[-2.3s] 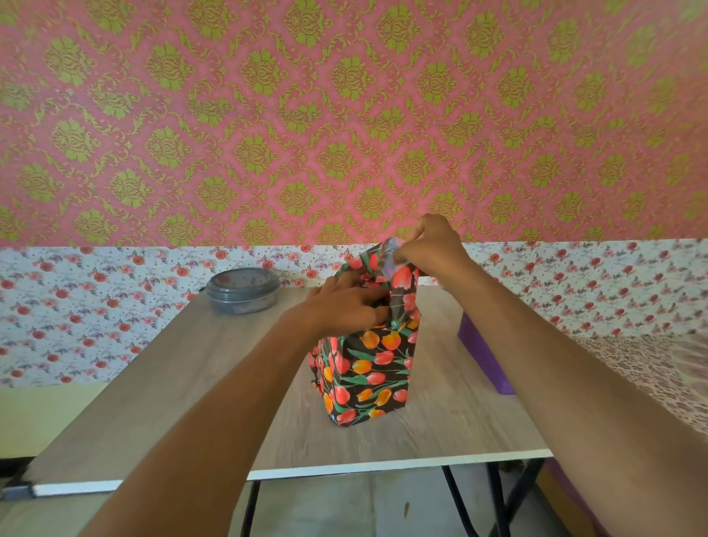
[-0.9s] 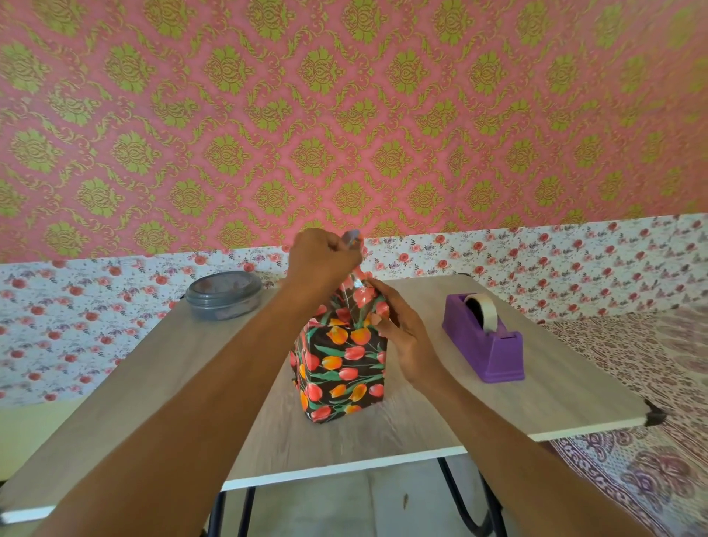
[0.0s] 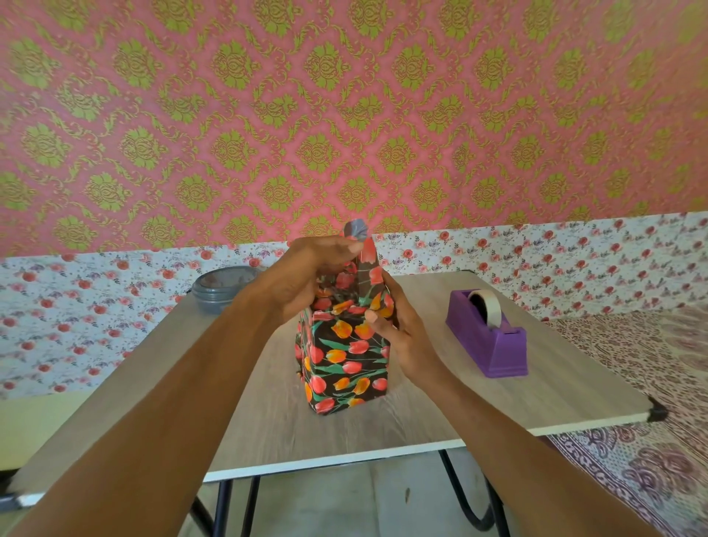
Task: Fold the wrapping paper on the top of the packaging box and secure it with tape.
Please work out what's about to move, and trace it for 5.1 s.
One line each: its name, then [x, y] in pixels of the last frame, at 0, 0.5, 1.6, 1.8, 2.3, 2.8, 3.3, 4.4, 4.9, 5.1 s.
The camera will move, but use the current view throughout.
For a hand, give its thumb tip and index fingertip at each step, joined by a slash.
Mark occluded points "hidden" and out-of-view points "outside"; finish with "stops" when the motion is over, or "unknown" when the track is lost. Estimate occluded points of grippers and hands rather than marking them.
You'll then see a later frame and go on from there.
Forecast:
left hand: [368, 249]/[369, 253] [334, 242]/[343, 253] [336, 270]/[340, 247] [345, 260]/[347, 252] [348, 293]/[342, 296] [333, 277]/[344, 276] [351, 267]/[363, 225] [376, 259]/[348, 255] [372, 283]/[363, 271] [373, 281]/[368, 271]
right hand: [365, 311]/[380, 272] [360, 319]/[371, 276] [356, 324]/[373, 286] [351, 322]/[372, 286] [351, 331]/[368, 287] [355, 330]/[368, 283] [357, 331]/[370, 278] [357, 329]/[367, 284] stops

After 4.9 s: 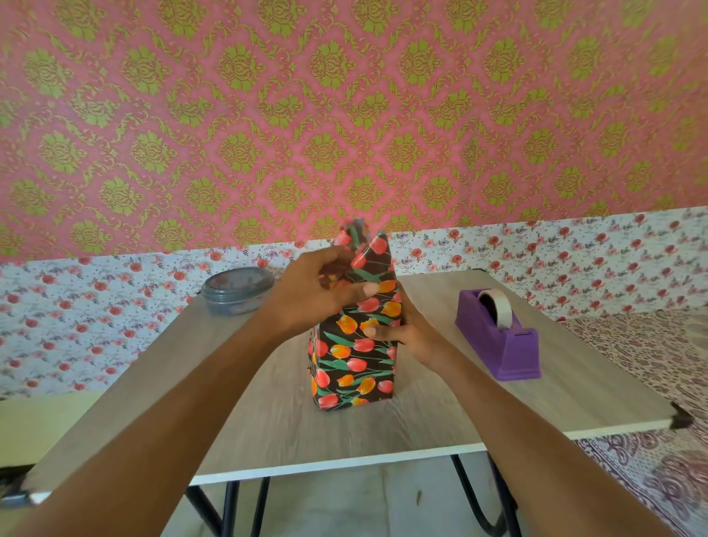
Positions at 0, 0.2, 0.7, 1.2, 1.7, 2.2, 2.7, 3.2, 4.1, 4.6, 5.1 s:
piece of clear tape: hidden hidden hidden hidden hidden hidden [513, 326] [515, 324] [402, 225] [358, 266] hidden
left hand: [374, 285]/[365, 272] [374, 283]/[370, 272] [340, 274]/[351, 273] [375, 286]/[380, 276] [378, 291]/[385, 285] [392, 292]/[396, 287] [374, 287]/[383, 285] [375, 289]/[383, 285] [373, 297]/[371, 289] [352, 296]/[358, 293] [360, 293]/[360, 286]
right hand: [359, 330]/[371, 283] [359, 329]/[371, 285] [362, 332]/[371, 288] [365, 331]/[373, 286] [513, 325]/[527, 320] [508, 330]/[526, 332] [500, 328]/[511, 334] [515, 320]/[519, 319] [404, 208]/[402, 217] [368, 254]/[362, 237] [378, 264]/[382, 257]

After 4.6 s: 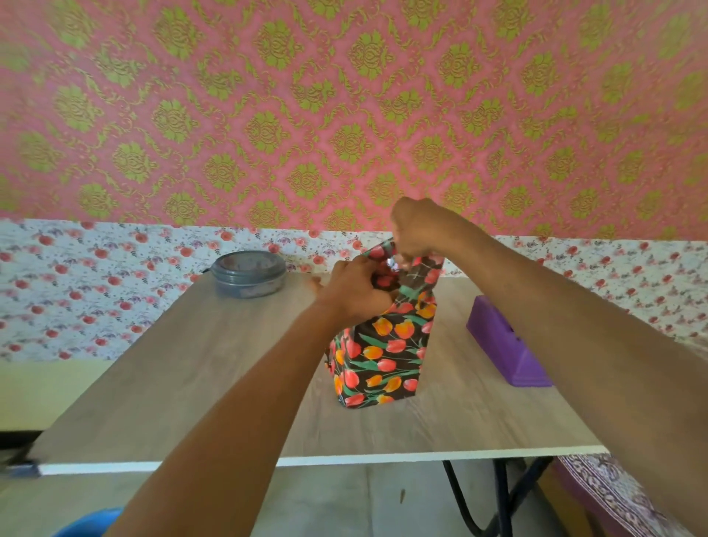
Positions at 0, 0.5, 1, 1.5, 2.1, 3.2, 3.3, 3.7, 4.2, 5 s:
left hand: [389, 292]/[390, 289] [395, 289]/[391, 282] [394, 290]/[394, 279] [395, 291]/[395, 281] [411, 285]/[411, 276] [405, 286]/[409, 273] [403, 282]/[408, 269] [409, 274]/[414, 275] [405, 218]/[414, 267] [390, 277]/[377, 291]
right hand: [406, 251]/[402, 233] [411, 262]/[415, 256] [404, 259]/[407, 251] [417, 232]/[404, 222] [426, 247]/[442, 225] [447, 218]/[437, 228] [452, 244]/[438, 247] [435, 283]/[424, 277] [419, 303]/[418, 273] [398, 324]/[409, 286]

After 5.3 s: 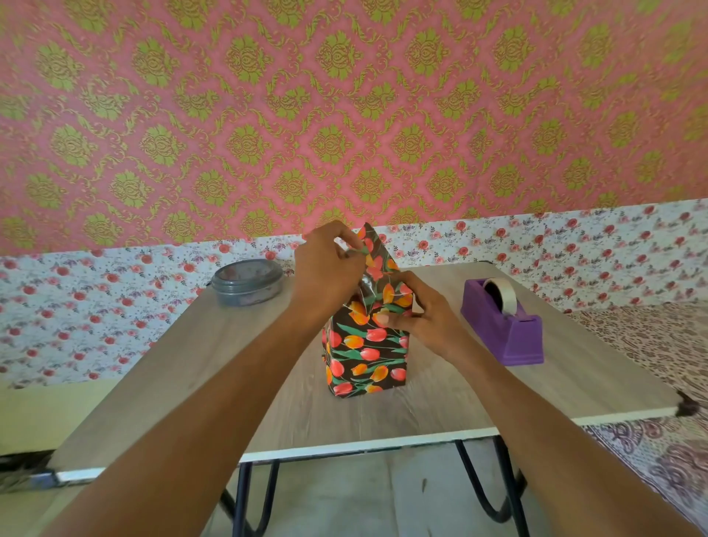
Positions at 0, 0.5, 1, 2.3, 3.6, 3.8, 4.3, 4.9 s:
box wrapped in tulip-print paper: [366, 322] [368, 322] [368, 323] [367, 327] [373, 325] [379, 325] [379, 324] [382, 330]
left hand: [356, 253]/[360, 241] [364, 296]/[368, 286] [373, 264]/[379, 264] [347, 255]/[357, 257] [392, 292]/[368, 305] [381, 279]/[371, 299] [383, 312]/[378, 319] [367, 288]/[382, 284]

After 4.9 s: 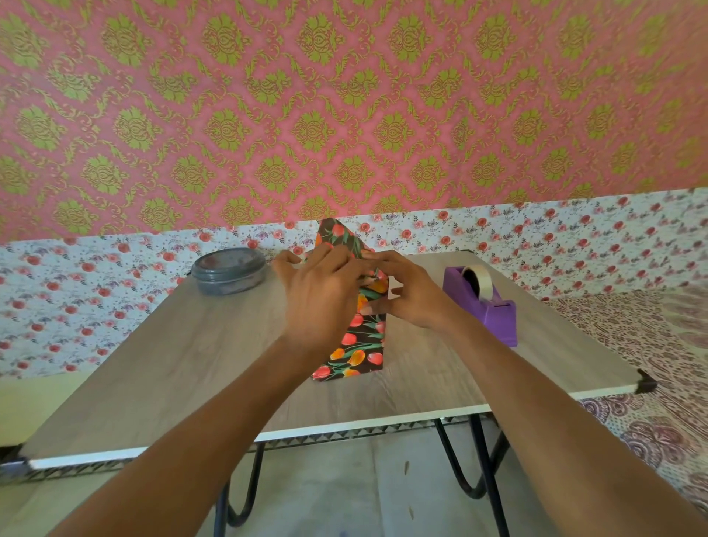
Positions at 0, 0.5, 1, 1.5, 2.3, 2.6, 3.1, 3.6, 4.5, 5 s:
box wrapped in tulip-print paper: [360, 314] [358, 312] [349, 308] [343, 310] stops
left hand: [344, 273]/[358, 269] [350, 250]/[358, 259] [342, 290]/[348, 273] [341, 256]/[337, 265] [338, 253]/[314, 237] [326, 251]/[307, 241] [313, 262]/[328, 260] [346, 272]/[314, 281] [343, 249]/[345, 257] [334, 260]/[322, 247]
right hand: [362, 308]/[359, 260] [363, 305]/[362, 259] [365, 306]/[360, 261] [364, 310]/[359, 256] [364, 311]/[356, 256] [361, 310]/[348, 259] [365, 311]/[355, 257] [353, 244]/[363, 265] [366, 304]/[348, 253] [349, 242]/[343, 251]

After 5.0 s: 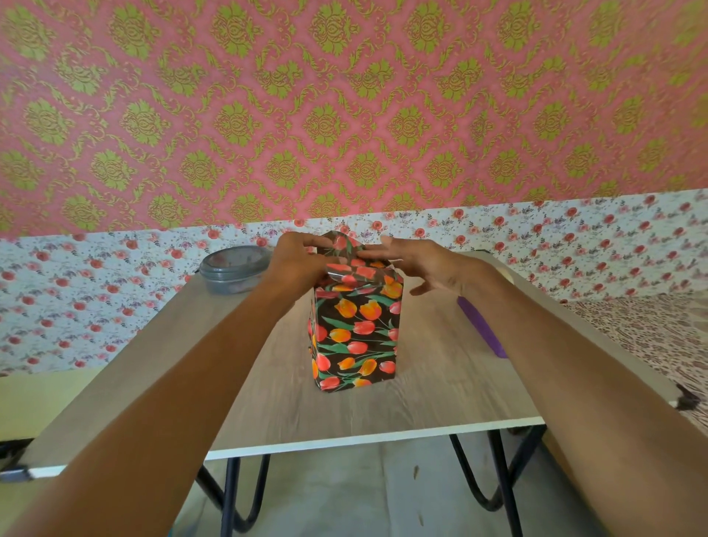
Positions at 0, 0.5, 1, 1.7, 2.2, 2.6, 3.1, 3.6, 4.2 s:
piece of clear tape: hidden hidden hidden hidden hidden [513, 299] [523, 300] [530, 316] [510, 329]
left hand: [348, 261]/[335, 248] [346, 268]/[329, 254] [349, 266]/[351, 260] [357, 273]/[346, 254] [359, 271]/[346, 250] [357, 273]/[346, 251] [355, 271]/[344, 249] [356, 271]/[345, 251] [348, 273]/[340, 251]
right hand: [366, 244]/[357, 252] [368, 276]/[355, 248] [368, 275]/[358, 246] [510, 312]/[532, 304] [499, 308]/[519, 312] [501, 308]/[513, 301] [526, 302]/[527, 294] [538, 322]/[543, 315] [509, 328]/[510, 324]

